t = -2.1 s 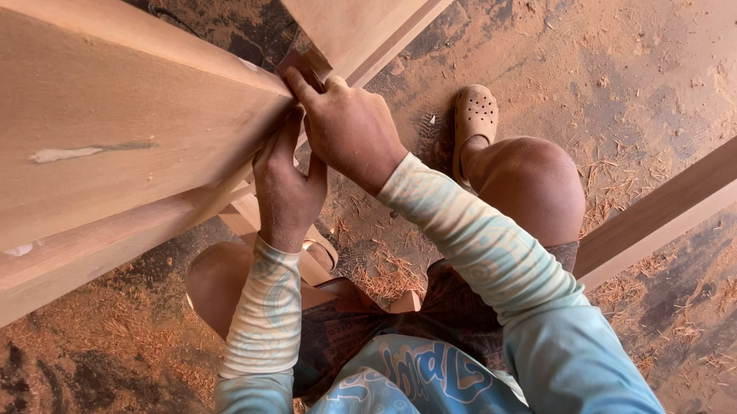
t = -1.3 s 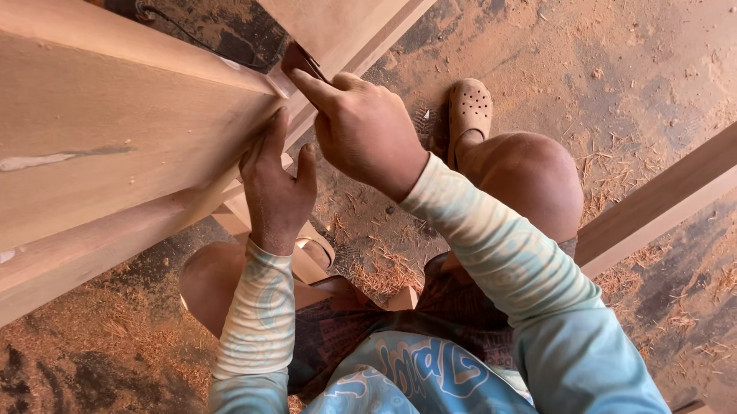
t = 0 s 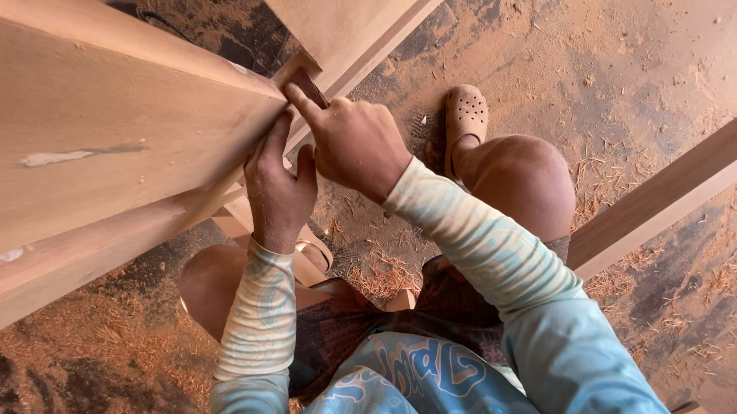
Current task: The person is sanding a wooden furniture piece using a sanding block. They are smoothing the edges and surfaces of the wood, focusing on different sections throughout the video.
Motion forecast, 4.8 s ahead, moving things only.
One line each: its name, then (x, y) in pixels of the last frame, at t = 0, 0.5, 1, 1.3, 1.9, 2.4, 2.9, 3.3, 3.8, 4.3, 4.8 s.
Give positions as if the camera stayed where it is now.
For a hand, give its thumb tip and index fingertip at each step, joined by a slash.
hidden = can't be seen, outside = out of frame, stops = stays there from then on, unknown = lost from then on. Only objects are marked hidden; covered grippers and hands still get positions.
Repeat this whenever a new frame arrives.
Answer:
dark brown sanding block: (307, 90) (306, 88) (300, 73) (296, 75) (293, 72) (305, 81) (305, 86) (347, 129) (347, 124) (342, 116) (330, 86)
left hand: (303, 144)/(282, 104) (301, 144)/(282, 106) (303, 145)/(283, 108) (305, 143)/(284, 105) (304, 143)/(287, 105) (300, 140)/(284, 104) (298, 139)/(283, 105) (295, 141)/(281, 109) (321, 139)/(285, 94) (326, 136)/(280, 81) (348, 156)/(302, 113)
right hand: (318, 135)/(283, 71) (319, 131)/(289, 72) (325, 124)/(286, 71) (312, 122)/(279, 73) (321, 115)/(280, 66) (316, 122)/(281, 71) (325, 116)/(283, 75) (375, 157)/(353, 150) (367, 166)/(330, 124) (366, 163)/(327, 108) (354, 135)/(318, 74)

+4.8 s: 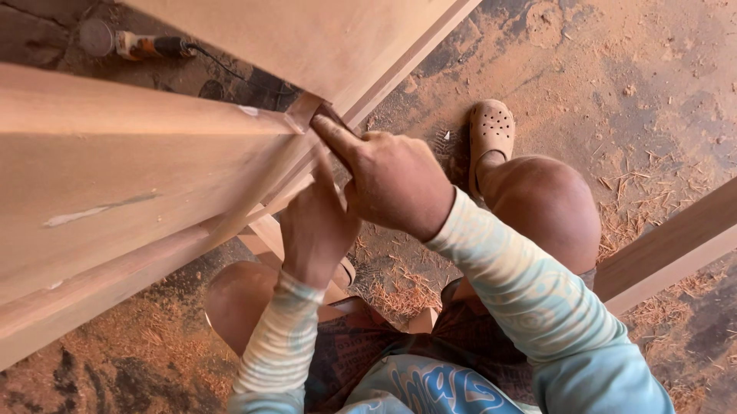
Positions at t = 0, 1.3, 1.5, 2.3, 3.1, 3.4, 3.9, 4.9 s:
dark brown sanding block: (335, 124) (310, 141) (354, 195) (252, 279) (234, 270) (208, 248) (179, 212) (204, 251)
left hand: (358, 186)/(314, 146) (325, 204)/(286, 171) (300, 228)/(279, 210) (239, 270)/(233, 254) (245, 278)/(230, 262) (234, 270)/(221, 251) (201, 258)/(200, 247) (226, 269)/(177, 248)
right hand: (360, 169)/(324, 114) (315, 143)/(300, 132) (372, 210)/(348, 192) (270, 292)/(253, 268) (249, 278)/(227, 255) (232, 260)/(199, 236) (211, 243)/(190, 211) (231, 257)/(200, 242)

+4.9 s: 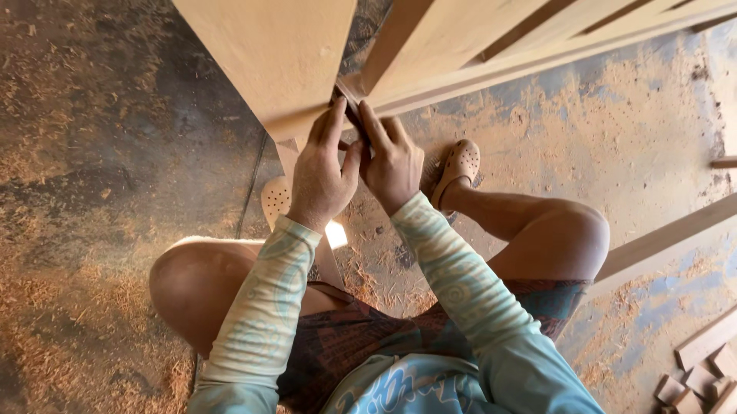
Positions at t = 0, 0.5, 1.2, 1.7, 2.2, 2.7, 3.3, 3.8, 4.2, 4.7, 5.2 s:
dark brown sanding block: (354, 110) (353, 78) (351, 81) (350, 85) (350, 83) (352, 93) (354, 97) (352, 92) (353, 103) (352, 86) (353, 92)
left hand: (359, 139)/(336, 92) (346, 130)/(335, 82) (341, 140)/(333, 93) (351, 127)/(339, 87) (350, 131)/(336, 90) (355, 128)/(338, 86) (355, 123)/(337, 85) (356, 128)/(338, 89) (358, 125)/(340, 88) (358, 125)/(339, 89) (355, 116)/(335, 83)
right hand: (361, 133)/(367, 98) (359, 128)/(360, 85) (359, 113)/(358, 78) (353, 117)/(359, 75) (357, 117)/(359, 79) (359, 122)/(355, 76) (360, 112)/(356, 81) (360, 110)/(358, 72) (355, 120)/(352, 77) (359, 109)/(350, 81) (360, 108)/(354, 75)

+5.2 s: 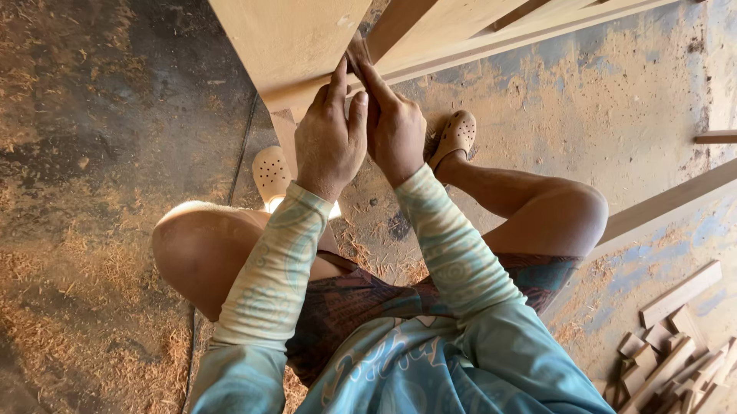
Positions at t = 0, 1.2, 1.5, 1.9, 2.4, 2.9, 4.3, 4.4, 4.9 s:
dark brown sanding block: (358, 60) (357, 56) (361, 64) (405, 132) (403, 121) (372, 60) (370, 67) (372, 66) (373, 54)
left hand: (361, 87)/(339, 48) (360, 90)/(337, 52) (363, 95)/(344, 57) (368, 104)/(358, 49) (361, 94)/(360, 60) (375, 97)/(363, 57) (396, 101)/(360, 43) (404, 112)/(374, 59) (408, 112)/(395, 68)
right hand: (365, 78)/(360, 40) (364, 81)/(363, 43) (372, 86)/(368, 50) (414, 148)/(414, 120) (410, 140)/(416, 106) (375, 92)/(386, 41) (365, 87)/(376, 41) (364, 86)/(369, 54) (370, 94)/(381, 58)

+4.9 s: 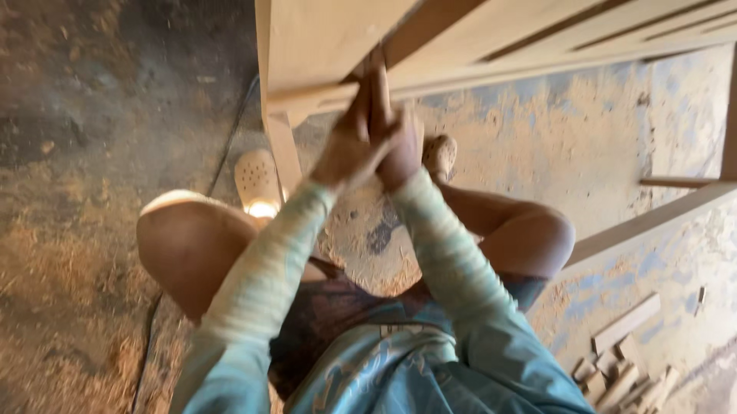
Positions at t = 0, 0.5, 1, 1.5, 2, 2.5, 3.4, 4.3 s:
dark brown sanding block: (377, 74) (380, 130) (374, 93) (378, 80) (378, 97) (371, 62) (373, 78) (413, 144)
left hand: (405, 128)/(396, 88) (386, 145)/(376, 122) (386, 128)/(362, 78) (391, 125)/(383, 84) (388, 111)/(372, 64) (378, 119)/(366, 85) (387, 112)/(376, 80) (375, 117)/(373, 109)
right hand: (368, 109)/(383, 78) (381, 155)/(384, 134) (372, 134)/(392, 91) (368, 127)/(377, 89) (372, 118)/(387, 71) (365, 126)/(374, 92) (367, 114)/(383, 79) (415, 168)/(429, 138)

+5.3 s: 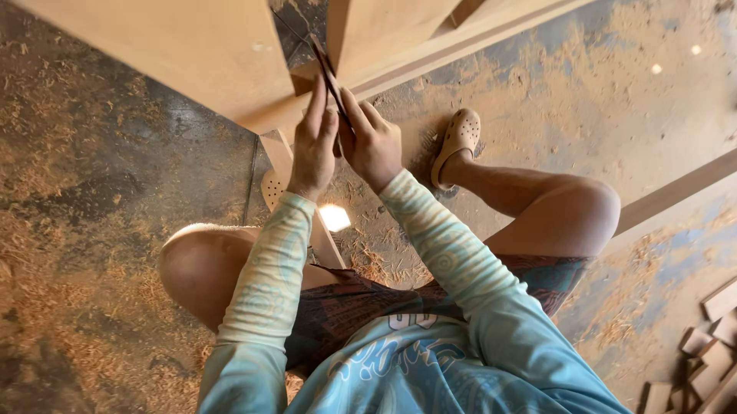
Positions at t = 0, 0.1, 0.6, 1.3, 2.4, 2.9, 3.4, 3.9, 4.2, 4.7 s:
dark brown sanding block: (329, 78) (332, 56) (333, 74) (325, 72) (322, 62) (361, 136) (340, 117) (331, 77) (332, 77) (337, 78)
left hand: (328, 105)/(319, 63) (330, 110)/(322, 65) (332, 117)/(322, 70) (339, 114)/(323, 70) (343, 119)/(326, 79) (334, 121)/(327, 107) (332, 106)/(334, 106) (322, 101)/(333, 95) (315, 101)/(333, 95) (311, 102)/(331, 99)
right hand: (339, 114)/(347, 83) (338, 113)/(350, 81) (342, 104)/(348, 83) (335, 107)/(338, 83) (337, 108)/(338, 97) (366, 164)/(368, 150) (348, 152)/(324, 118) (344, 114)/(318, 67) (344, 111)/(324, 65) (345, 102)/(333, 73)

